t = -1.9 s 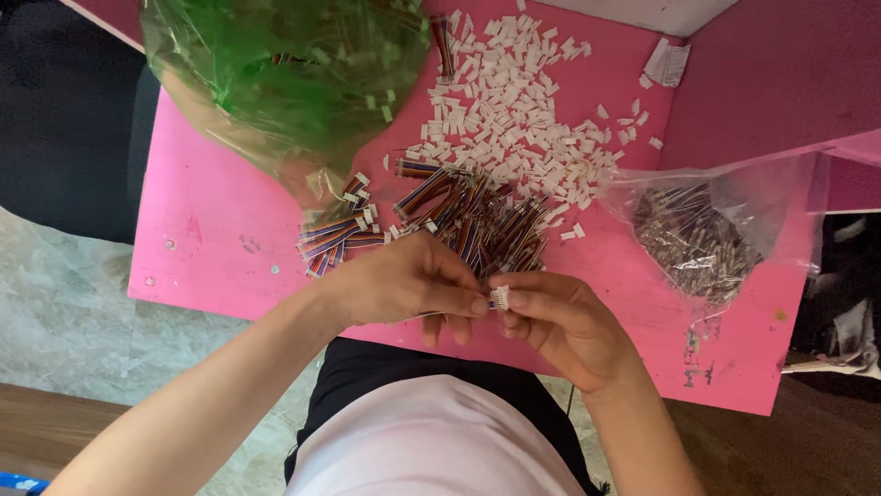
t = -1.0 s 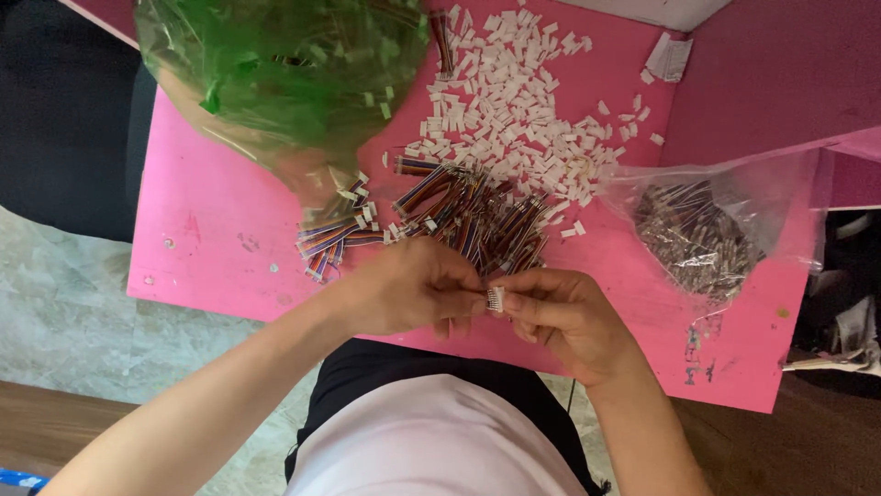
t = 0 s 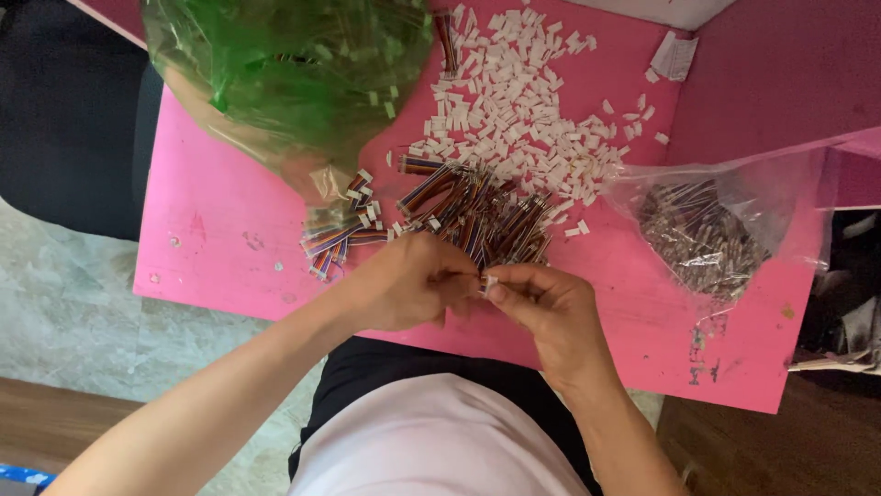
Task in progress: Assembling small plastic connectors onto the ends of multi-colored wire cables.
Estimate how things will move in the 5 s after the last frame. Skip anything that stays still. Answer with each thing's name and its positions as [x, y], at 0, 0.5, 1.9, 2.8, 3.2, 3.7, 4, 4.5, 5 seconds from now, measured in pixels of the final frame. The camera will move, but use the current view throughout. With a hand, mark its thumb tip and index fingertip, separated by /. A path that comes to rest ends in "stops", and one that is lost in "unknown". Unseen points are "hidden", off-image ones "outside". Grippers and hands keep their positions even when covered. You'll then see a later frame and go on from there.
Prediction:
multi-colored ribbon cable: [476, 282] [475, 292] [342, 220] [334, 183] hidden hidden hidden hidden hidden
handful of white connectors: [500, 72] [500, 72] [500, 72] [532, 1] [621, 72] [520, 270] [542, 282] [599, 311] [596, 293]
multi-colored ribbon cable: hidden hidden hidden hidden hidden hidden [491, 222] [475, 272] [483, 262]
left hand: [469, 295]/[465, 306] [467, 287]/[470, 302] [353, 235]/[352, 213] [362, 210]/[363, 198] [421, 201]/[395, 185] [465, 225]/[475, 198] [476, 250]/[483, 240] [494, 239]/[507, 247] [496, 249]/[511, 265]
right hand: [493, 291]/[490, 276] [502, 298]/[493, 281] [537, 126]/[557, 104] [515, 48]/[509, 54] [614, 84]/[590, 74] [487, 214]/[477, 239] [485, 270]/[479, 279] [535, 246]/[509, 252] [550, 238]/[498, 217]

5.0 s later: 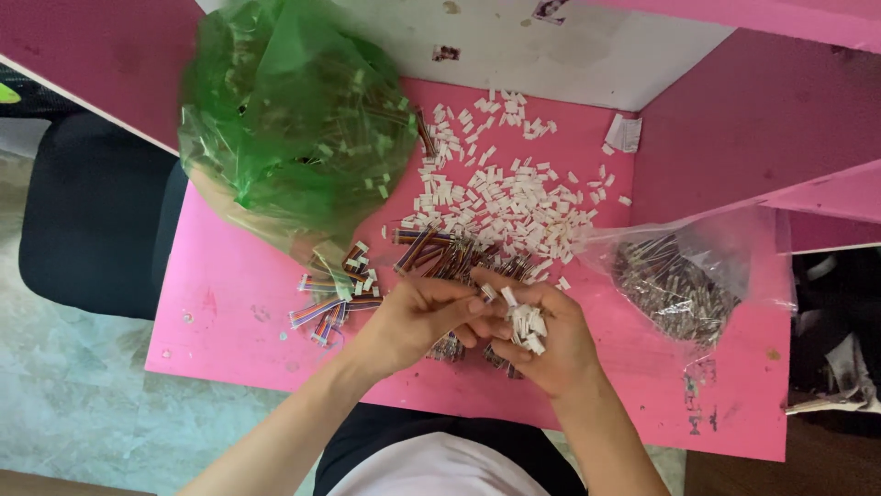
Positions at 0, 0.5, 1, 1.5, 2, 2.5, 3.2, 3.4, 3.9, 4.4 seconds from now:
handful of white connectors: [527, 327] [530, 340] [539, 340] [540, 338] [541, 342] [537, 347] [524, 310] [514, 314] [534, 329] [521, 322]
multi-colored ribbon cable: [465, 314] [464, 323] [442, 330] [440, 326] [440, 324] [439, 325] [465, 308] [459, 305] [350, 266] [351, 286]
small white connector: [489, 292] [489, 297] [487, 311] [490, 312] [487, 312] [483, 314] [479, 302] [471, 305] [364, 247] [367, 262]
left hand: [475, 303]/[490, 316] [474, 309]/[484, 318] [471, 319]/[471, 333] [472, 320]/[469, 336] [470, 320]/[470, 332] [467, 319]/[468, 330] [456, 315]/[458, 324] [451, 320]/[445, 323] [350, 279]/[356, 274] [459, 308]/[459, 298]
right hand: [522, 291]/[478, 275] [501, 310]/[479, 292] [503, 316]/[488, 305] [508, 309]/[489, 301] [504, 314]/[490, 299] [496, 316]/[485, 305] [485, 309]/[482, 298] [476, 313]/[472, 303] [503, 325]/[505, 320] [491, 322]/[488, 326]

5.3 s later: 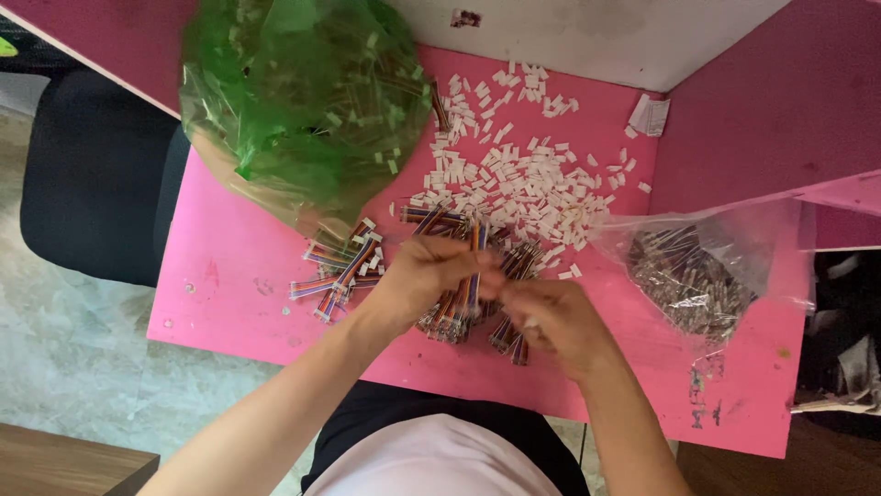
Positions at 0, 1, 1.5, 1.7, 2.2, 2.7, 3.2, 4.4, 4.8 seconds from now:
handful of white connectors: [531, 321] [529, 307] [533, 314] [533, 312] [538, 322] [542, 319] [544, 320] [537, 291] [533, 286]
multi-colored ribbon cable: [475, 269] [464, 299] [471, 295] [471, 295] [464, 284] [445, 300] [446, 299] [473, 292] [472, 279]
small white connector: hidden [499, 267] [502, 279] [500, 280] [504, 282] [499, 287] [500, 288] [488, 290] [490, 277]
left hand: [483, 256]/[495, 263] [489, 277]/[501, 287] [488, 294]/[499, 302] [485, 292]/[497, 299] [486, 292]/[494, 301] [480, 294]/[478, 309] [479, 296]/[479, 310] [478, 301]/[470, 310] [475, 289]/[458, 309]
right hand: [509, 296]/[494, 300] [516, 261]/[490, 258] [515, 274]/[504, 270] [521, 274]/[503, 265] [514, 288]/[496, 289] [517, 291]/[502, 285] [518, 287]/[505, 283] [497, 297]/[494, 285] [498, 282]/[493, 272]

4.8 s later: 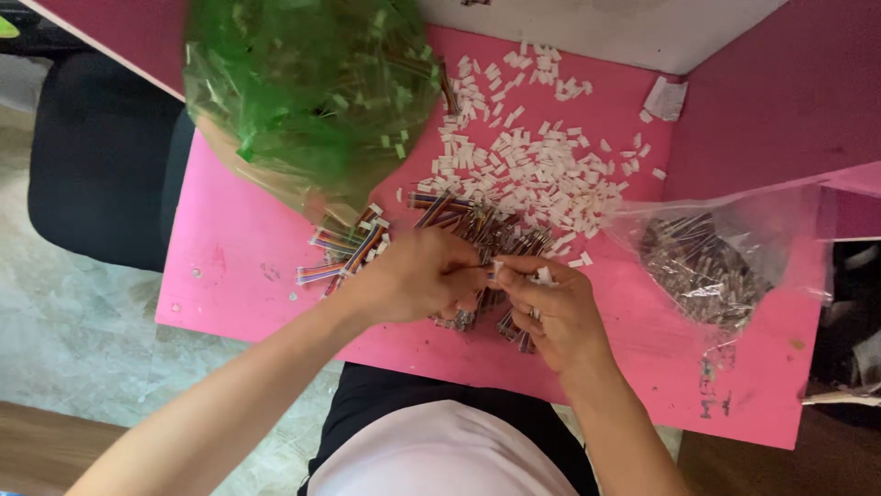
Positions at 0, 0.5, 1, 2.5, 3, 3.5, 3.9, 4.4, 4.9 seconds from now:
handful of white connectors: [541, 277] [531, 283] [528, 306] [552, 300] [546, 316] [538, 315] [545, 317] [537, 310] [552, 327]
multi-colored ribbon cable: [479, 269] [478, 270] [358, 228] hidden hidden hidden hidden hidden hidden
small white connector: [497, 267] [492, 273] [375, 212] hidden hidden hidden hidden hidden hidden
multi-colored ribbon cable: hidden hidden hidden [476, 314] [479, 301] [468, 311] [479, 309] [458, 320] [443, 323]
left hand: [482, 279]/[464, 300] [474, 282]/[463, 284] [400, 258]/[398, 238] [503, 293]/[510, 305] [492, 288]/[502, 297] [492, 288]/[502, 296] [488, 315]/[499, 323] [478, 307]/[490, 316] [477, 316]/[481, 328]
right hand: [505, 273]/[500, 263] [494, 281]/[492, 271] [514, 261]/[500, 283] [515, 264]/[505, 275] [522, 266]/[506, 274] [513, 269]/[506, 284] [524, 277]/[507, 278] [505, 304]/[488, 296] [519, 308]/[496, 294]

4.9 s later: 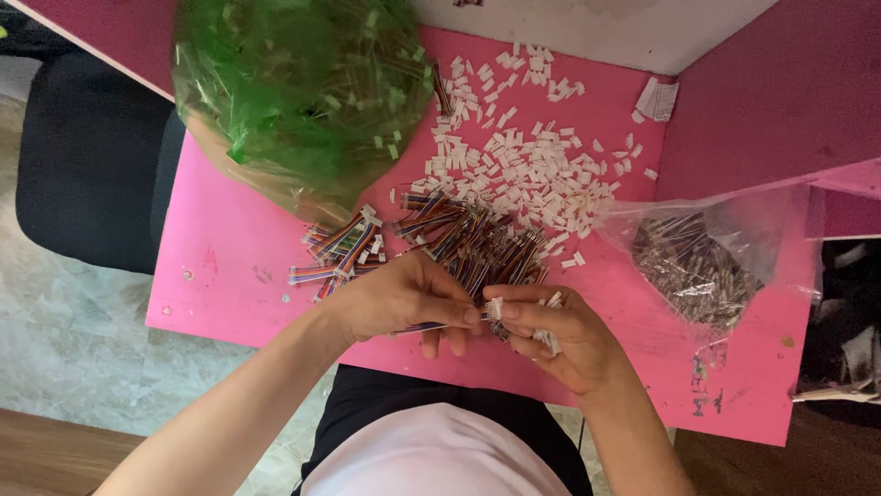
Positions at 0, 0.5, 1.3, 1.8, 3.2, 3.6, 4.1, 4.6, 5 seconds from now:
handful of white connectors: [546, 328] [547, 314] [534, 305] [524, 310] [535, 324] [536, 327] [538, 330] [541, 333] [533, 316]
multi-colored ribbon cable: [438, 325] [436, 318] [466, 304] [461, 306] [324, 243] stops
small white connector: [494, 309] [491, 308] [483, 304] [474, 308] [352, 240] stops
multi-colored ribbon cable: hidden hidden hidden hidden hidden hidden [478, 279] [476, 343] [453, 321]
left hand: [471, 318]/[476, 330] [469, 316]/[471, 324] [468, 310]/[466, 323] [457, 309]/[451, 322] [451, 307]/[432, 292] [451, 301]/[433, 295] [481, 299]/[495, 293] [501, 315]/[515, 324] [480, 284]/[498, 296]
right hand: [514, 309]/[490, 295] [504, 312]/[491, 300] [489, 311]/[485, 297] [480, 314]/[476, 299] [516, 276]/[497, 297] [497, 300]/[486, 311] [480, 315]/[474, 329] [511, 290]/[490, 289] [539, 264]/[487, 262]

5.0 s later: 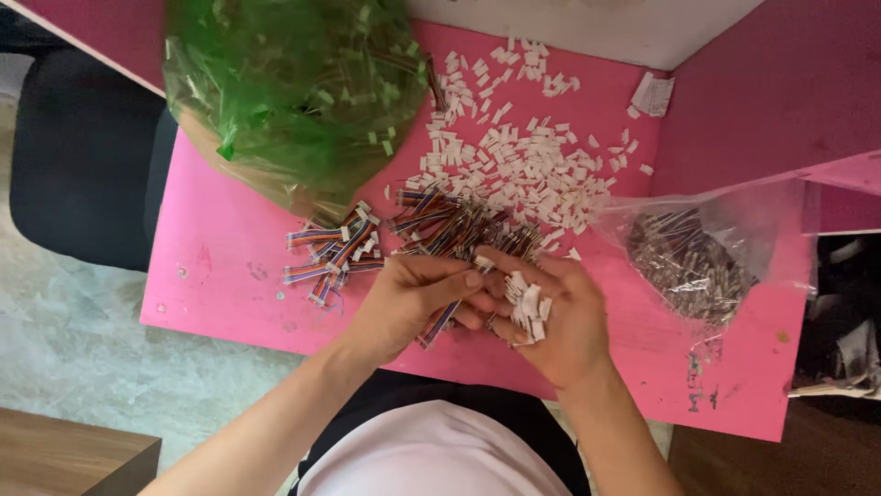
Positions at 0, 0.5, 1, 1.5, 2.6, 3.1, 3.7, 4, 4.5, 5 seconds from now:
handful of white connectors: [527, 306] [535, 322] [539, 336] [535, 334] [552, 340] stops
multi-colored ribbon cable: [447, 311] [450, 318] [448, 314] [448, 325] [431, 322] stops
small white connector: [483, 262] [494, 292] [490, 285] [501, 305] [497, 307] [498, 313] [496, 310] stops
left hand: [473, 274]/[492, 286] [477, 304]/[489, 306] [476, 302]/[488, 304] [484, 321]/[489, 331] [471, 319]/[472, 330] stops
right hand: [533, 254]/[481, 252] [517, 281]/[506, 270] [512, 297]/[488, 278] [503, 298]/[488, 298] [516, 308]/[501, 296] [517, 313]/[501, 301] stops

